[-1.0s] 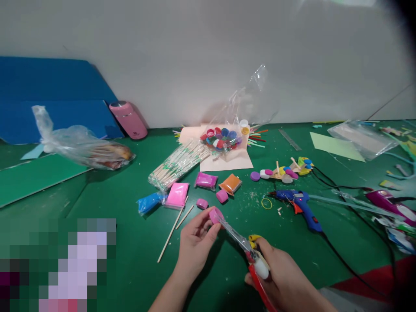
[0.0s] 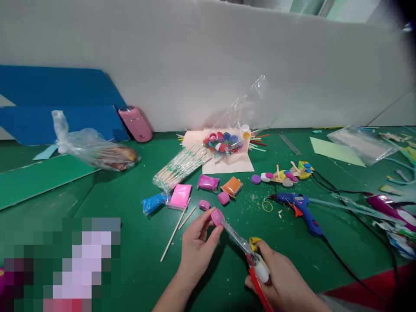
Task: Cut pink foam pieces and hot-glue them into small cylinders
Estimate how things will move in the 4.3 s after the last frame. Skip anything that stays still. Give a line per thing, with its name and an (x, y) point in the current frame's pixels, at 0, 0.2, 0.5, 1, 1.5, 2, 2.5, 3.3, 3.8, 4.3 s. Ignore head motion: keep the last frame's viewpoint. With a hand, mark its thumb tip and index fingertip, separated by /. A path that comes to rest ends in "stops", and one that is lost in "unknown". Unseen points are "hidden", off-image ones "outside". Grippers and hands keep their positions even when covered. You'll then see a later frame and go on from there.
red and yellow handled scissors: (252, 257) (251, 257) (253, 257) (255, 258) (256, 259) (255, 260) (254, 259) (258, 261) stops
left hand: (221, 228)/(216, 209) (221, 227)/(217, 210) (222, 227)/(218, 210) (221, 228)/(216, 211) (222, 229)/(216, 211) (222, 230)/(218, 210) (223, 231)/(220, 211) (222, 231)/(220, 209) (224, 233)/(223, 213) (225, 234)/(224, 214)
right hand: (250, 276)/(254, 262) (250, 280)/(252, 262) (253, 281)/(255, 261) (256, 284)/(259, 264) (254, 281)/(259, 267) (253, 279)/(257, 264) (254, 280)/(256, 263) (256, 281)/(258, 264) stops

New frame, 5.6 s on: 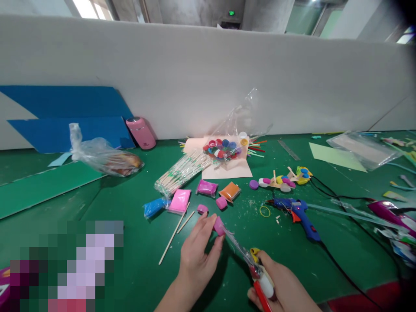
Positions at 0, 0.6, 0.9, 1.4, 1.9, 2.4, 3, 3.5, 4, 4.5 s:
right hand: (253, 295)/(254, 274) (255, 295)/(257, 274) (253, 294)/(256, 273) (254, 294)/(253, 271) (245, 294)/(247, 273) (247, 287)/(247, 280) (257, 292)/(258, 273) (256, 291)/(259, 269) (256, 291)/(261, 274) (256, 293)/(260, 273)

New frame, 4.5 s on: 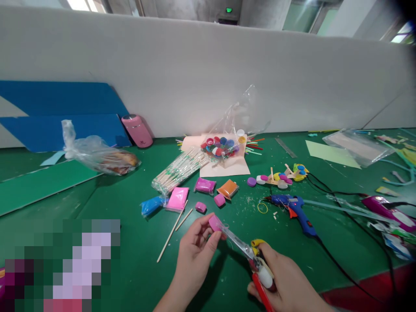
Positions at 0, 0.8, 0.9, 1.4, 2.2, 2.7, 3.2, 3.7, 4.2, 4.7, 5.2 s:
red and yellow handled scissors: (255, 262) (253, 262) (253, 261) (254, 265) (254, 266) (255, 268) (255, 269) (257, 271) (256, 268) stops
left hand: (219, 233)/(218, 217) (218, 232)/(216, 214) (217, 233)/(215, 214) (218, 236)/(215, 215) (220, 237)/(217, 216) (220, 237)/(217, 215) (221, 238)/(219, 218) (222, 240)/(218, 224) (222, 239)/(217, 224) (222, 241)/(218, 223) (218, 236)/(215, 220)
right hand: (254, 287)/(257, 268) (250, 278)/(255, 265) (251, 281)/(255, 265) (250, 282)/(255, 269) (251, 286)/(253, 267) (253, 291)/(251, 268) (253, 294)/(252, 270) (256, 291)/(258, 274) (256, 288)/(257, 266) (256, 290)/(258, 268) (258, 292)/(262, 272)

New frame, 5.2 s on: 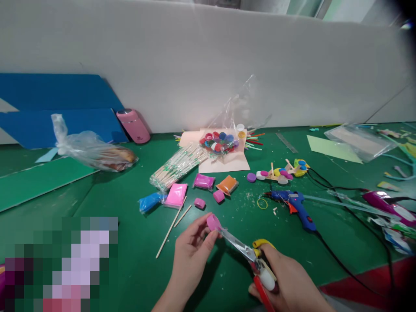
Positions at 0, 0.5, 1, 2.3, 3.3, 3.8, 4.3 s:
pink cap-shaped cylinder: (213, 223) (216, 224) (216, 225) (216, 225) (216, 228) (223, 236) (210, 226)
red and yellow handled scissors: (256, 262) (255, 261) (255, 264) (255, 267) (254, 266) (252, 263) (255, 239)
left hand: (217, 232)/(214, 216) (220, 234)/(217, 219) (221, 233)/(218, 219) (218, 237)/(215, 216) (220, 242)/(217, 222) (226, 249)/(221, 227) (211, 230)/(213, 221)
right hand: (257, 287)/(260, 267) (256, 283)/(258, 267) (252, 283)/(253, 264) (252, 286)/(253, 265) (252, 292)/(254, 270) (250, 286)/(253, 265) (252, 255)/(255, 243)

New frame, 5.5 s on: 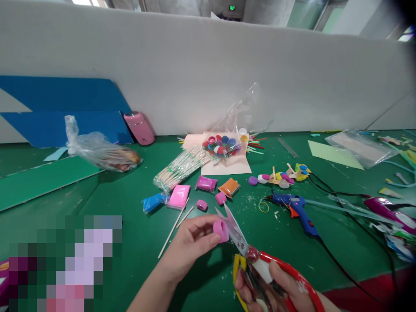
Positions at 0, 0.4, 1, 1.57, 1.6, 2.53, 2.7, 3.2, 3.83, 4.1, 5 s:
pink cap-shaped cylinder: (221, 231) (207, 223) (209, 224) (210, 229) (210, 229) (212, 227) (212, 226) (213, 226) (214, 225) (213, 224) (216, 226)
red and yellow handled scissors: (248, 254) (260, 249) (261, 257) (261, 259) (261, 259) (257, 258) (256, 257) (257, 257) stops
left hand: (220, 236)/(226, 224) (209, 230)/(213, 222) (208, 227)/(214, 220) (208, 227)/(215, 223) (208, 227)/(215, 223) (214, 232)/(216, 222) (214, 233)/(216, 222) (216, 234)/(217, 222) (216, 233)/(217, 220) (214, 232)/(216, 219) (216, 231)/(223, 225)
right hand: (269, 263)/(244, 279) (262, 277)/(252, 273) (259, 283)/(260, 255) (261, 285)/(262, 263) (261, 286)/(261, 263) (258, 283)/(258, 255) (257, 282)/(257, 255) (258, 280)/(258, 258) (257, 281)/(268, 266) (257, 278)/(267, 263) (257, 279)/(268, 270)

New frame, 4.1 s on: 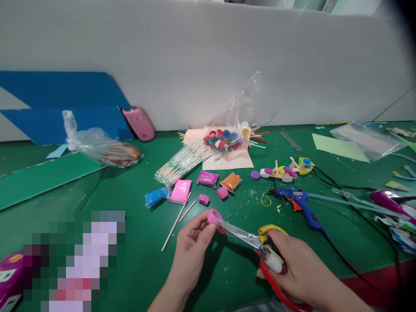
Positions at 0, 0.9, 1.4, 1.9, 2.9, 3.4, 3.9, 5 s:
left hand: (215, 225)/(217, 213) (218, 225)/(225, 218) (220, 224)/(223, 215) (221, 226)/(224, 214) (224, 227)/(221, 211) (222, 229)/(217, 210) (222, 232)/(218, 211) (221, 230)/(221, 213)

